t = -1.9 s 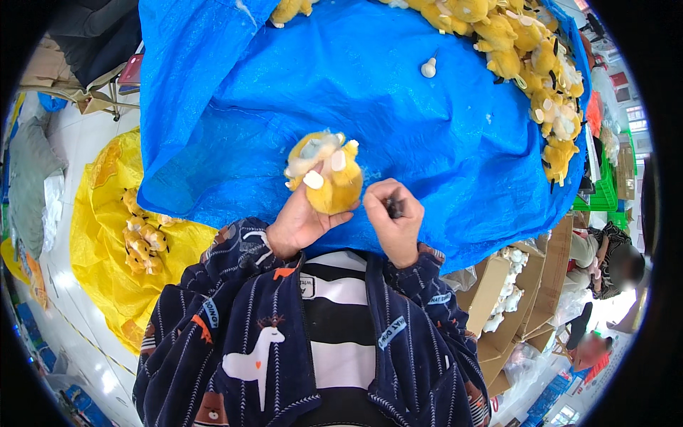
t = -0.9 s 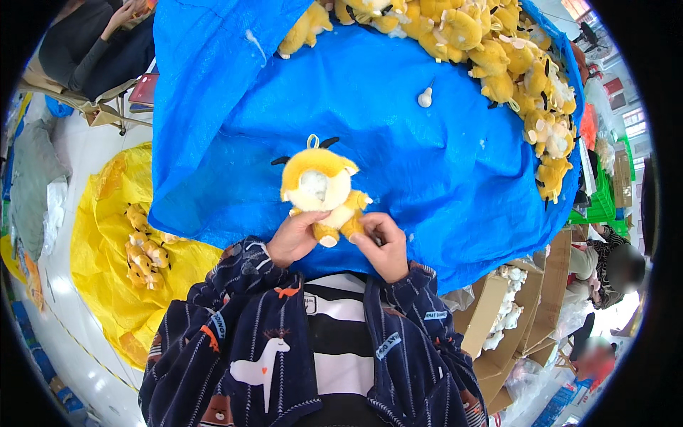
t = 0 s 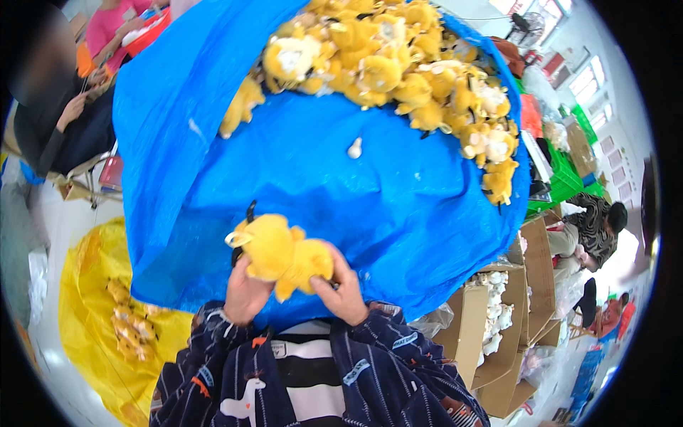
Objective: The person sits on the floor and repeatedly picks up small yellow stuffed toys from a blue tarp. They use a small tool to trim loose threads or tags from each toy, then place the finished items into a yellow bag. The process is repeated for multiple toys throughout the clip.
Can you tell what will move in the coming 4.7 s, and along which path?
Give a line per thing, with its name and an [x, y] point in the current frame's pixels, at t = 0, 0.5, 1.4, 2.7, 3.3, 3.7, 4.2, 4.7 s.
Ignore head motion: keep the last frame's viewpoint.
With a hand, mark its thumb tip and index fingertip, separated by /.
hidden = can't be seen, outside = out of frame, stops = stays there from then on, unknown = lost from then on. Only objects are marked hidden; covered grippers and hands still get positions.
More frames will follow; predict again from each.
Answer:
yellow plush toy with black horns: [282, 254] [109, 304] hidden hidden hidden hidden hidden hidden
yellow plush toy with black horns: [419, 101] [419, 101] [324, 268] [310, 266] [310, 270] [302, 276] [301, 278] [309, 271]
small dark thread snips: [332, 284] [413, 169] [368, 285] [336, 278] [343, 266] [327, 277] [323, 277] [345, 255]
left hand: [247, 251]/[273, 235] [96, 304]/[88, 286] [317, 280]/[328, 246] [287, 268]/[283, 255] [291, 272]/[282, 249] [295, 269]/[293, 248] [294, 268]/[294, 249] [306, 294]/[310, 270]
right hand: [310, 281]/[319, 243] [396, 165]/[402, 153] [354, 282]/[356, 285] [316, 282]/[323, 263] [318, 279]/[322, 262] [305, 291]/[310, 274] [304, 292]/[307, 275] [324, 265]/[330, 247]

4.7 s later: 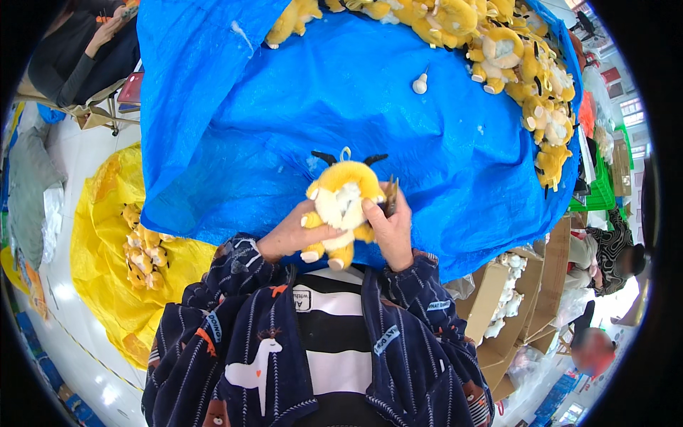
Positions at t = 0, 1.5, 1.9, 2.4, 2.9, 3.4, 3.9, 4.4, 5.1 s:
yellow plush toy with black horns: [341, 208] [346, 221] [353, 245] [356, 259] [352, 201] [336, 206] [338, 191] [340, 175] [343, 176]
small dark thread snips: [391, 197] [348, 236] [364, 254] [369, 273] [390, 220] [357, 247] [386, 226] [412, 209] [379, 224]
left hand: [340, 235]/[347, 207] [344, 232]/[347, 200] [344, 268]/[355, 219] [352, 279]/[365, 232] [343, 218]/[341, 174] [331, 197]/[327, 180] [317, 198]/[322, 151] [344, 199]/[343, 176] [346, 205]/[339, 175]
right hand: [366, 205]/[374, 186] [339, 248]/[344, 224] [359, 261]/[367, 238] [354, 288]/[349, 261] [371, 223]/[374, 220] [351, 246]/[351, 224] [361, 226]/[363, 207] [389, 207]/[382, 191] [358, 212]/[371, 207]

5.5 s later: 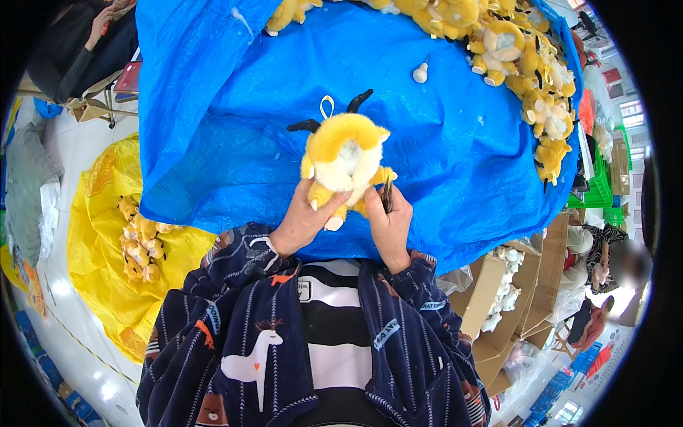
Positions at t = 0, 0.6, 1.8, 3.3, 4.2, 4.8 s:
yellow plush toy with black horns: [345, 167] [363, 203] [323, 158] [331, 163] [354, 166] [330, 168]
small dark thread snips: [386, 197] hidden [375, 212] [346, 218] [371, 227] [365, 222]
left hand: [345, 196]/[338, 168] [353, 216]/[344, 176] [336, 183]/[329, 160] [341, 190]/[334, 168] [332, 185]/[332, 156] [296, 158]/[312, 142]
right hand: [367, 193]/[373, 204] [375, 193]/[367, 187] [355, 211]/[363, 197] [332, 218]/[350, 215] [370, 199]/[362, 178] [346, 216]/[364, 187]

